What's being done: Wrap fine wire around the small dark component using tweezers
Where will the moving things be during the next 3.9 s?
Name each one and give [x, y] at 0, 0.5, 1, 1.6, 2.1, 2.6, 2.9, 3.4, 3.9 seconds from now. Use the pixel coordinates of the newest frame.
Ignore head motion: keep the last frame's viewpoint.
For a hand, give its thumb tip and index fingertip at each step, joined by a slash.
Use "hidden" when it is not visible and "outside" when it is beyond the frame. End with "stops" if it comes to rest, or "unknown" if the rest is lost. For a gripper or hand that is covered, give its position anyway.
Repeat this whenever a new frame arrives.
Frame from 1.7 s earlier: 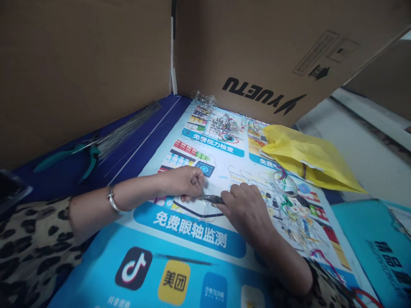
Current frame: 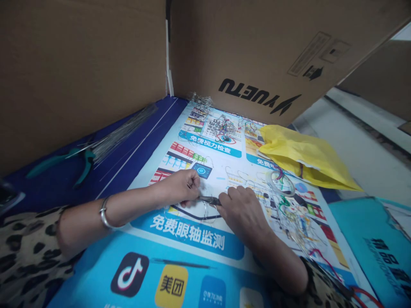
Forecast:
small needle-nose pliers: [214, 201] [215, 201] [227, 197] [227, 201] [227, 201] [225, 202] [223, 202] [222, 209] [220, 210]
left hand: [201, 195]/[198, 187] [200, 196]/[199, 188] [199, 193]/[196, 184] [200, 187]/[197, 182] [196, 190]/[198, 188] [201, 193]/[205, 187] [206, 194]/[209, 194] [198, 187]/[200, 191] [195, 186]/[198, 189]
right hand: [216, 205]/[223, 204] [216, 207]/[224, 204] [224, 201]/[235, 198] [224, 205]/[236, 207] [224, 205]/[235, 206] [222, 206]/[233, 207] [220, 206]/[231, 206] [223, 213]/[232, 211] [222, 214]/[231, 214]

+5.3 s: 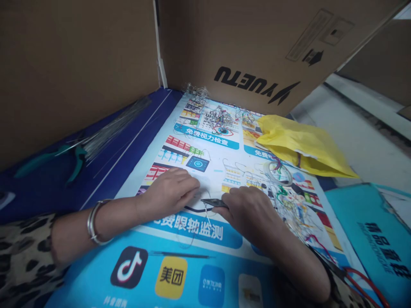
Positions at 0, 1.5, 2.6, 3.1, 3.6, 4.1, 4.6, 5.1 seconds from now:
small needle-nose pliers: [217, 203] [216, 204] [212, 189] [212, 192] stops
fine silver wire workpiece: [202, 205] [191, 208] [196, 188] [198, 191] [198, 193] [198, 193] [197, 192] [196, 189]
left hand: [196, 190]/[195, 191] [196, 191]/[193, 195] [191, 178]/[192, 183] [192, 179]/[191, 185] [191, 180]/[191, 185] [190, 182]/[194, 185] [189, 185]/[192, 187] [189, 179]/[191, 181]
right hand: [216, 208]/[229, 210] [217, 209]/[228, 209] [212, 194]/[223, 193] [213, 196]/[223, 197] [213, 197]/[224, 200] [212, 197]/[223, 199] [214, 198]/[225, 200] [211, 196]/[222, 196]

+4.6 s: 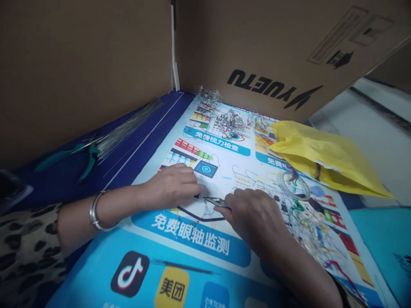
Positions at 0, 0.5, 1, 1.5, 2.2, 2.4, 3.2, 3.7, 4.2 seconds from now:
small needle-nose pliers: [220, 202] [220, 201] [218, 194] [215, 197] stops
fine silver wire workpiece: [204, 199] [203, 196] [202, 190] stops
left hand: [196, 191]/[199, 193] [196, 186]/[198, 188] [197, 184]/[198, 185] [196, 181]/[198, 184] [196, 182]/[198, 185] [196, 183]/[198, 186] stops
right hand: [221, 207]/[233, 211] [219, 205]/[230, 206] [213, 199]/[225, 198] [213, 202]/[224, 201] [211, 202]/[222, 201] stops

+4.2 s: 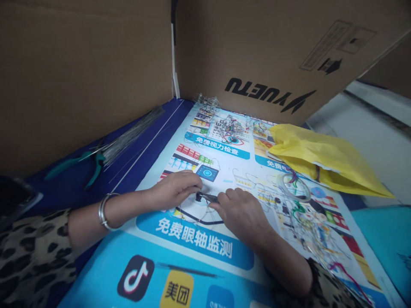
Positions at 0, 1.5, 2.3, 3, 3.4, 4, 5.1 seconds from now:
fine silver wire workpiece: [204, 192] [203, 198] [201, 191] [200, 191] [200, 193] [201, 193] [196, 186]
left hand: [197, 188]/[200, 192] [199, 192]/[201, 196] [195, 183]/[199, 187] [196, 183]/[199, 187] [198, 186]/[200, 190] [198, 188]/[201, 191] [193, 179]/[197, 180]

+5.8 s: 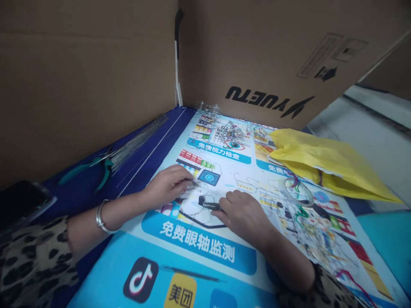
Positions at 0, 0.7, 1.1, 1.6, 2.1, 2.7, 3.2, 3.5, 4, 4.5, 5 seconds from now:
small needle-nose pliers: [216, 206] [215, 206] [215, 207] [215, 207] [216, 207] [198, 200] [195, 204] [196, 206] [202, 206] [209, 205] [208, 207]
left hand: [190, 182]/[195, 182] [195, 189]/[199, 184] [194, 190]/[196, 192] [193, 183]/[190, 180] [192, 183]/[193, 184] [194, 184]/[194, 188] [193, 180]/[189, 185] [192, 182]/[189, 181] [193, 188]/[197, 182] [193, 186]/[194, 189] [184, 194]/[183, 197]
right hand: [214, 212]/[224, 210] [214, 212]/[224, 210] [213, 213]/[223, 211] [214, 213]/[223, 211] [214, 214]/[224, 212] [198, 207]/[208, 206] [196, 211]/[205, 210] [196, 211]/[205, 209] [201, 213]/[210, 210] [209, 210]/[218, 209] [209, 211]/[217, 212]

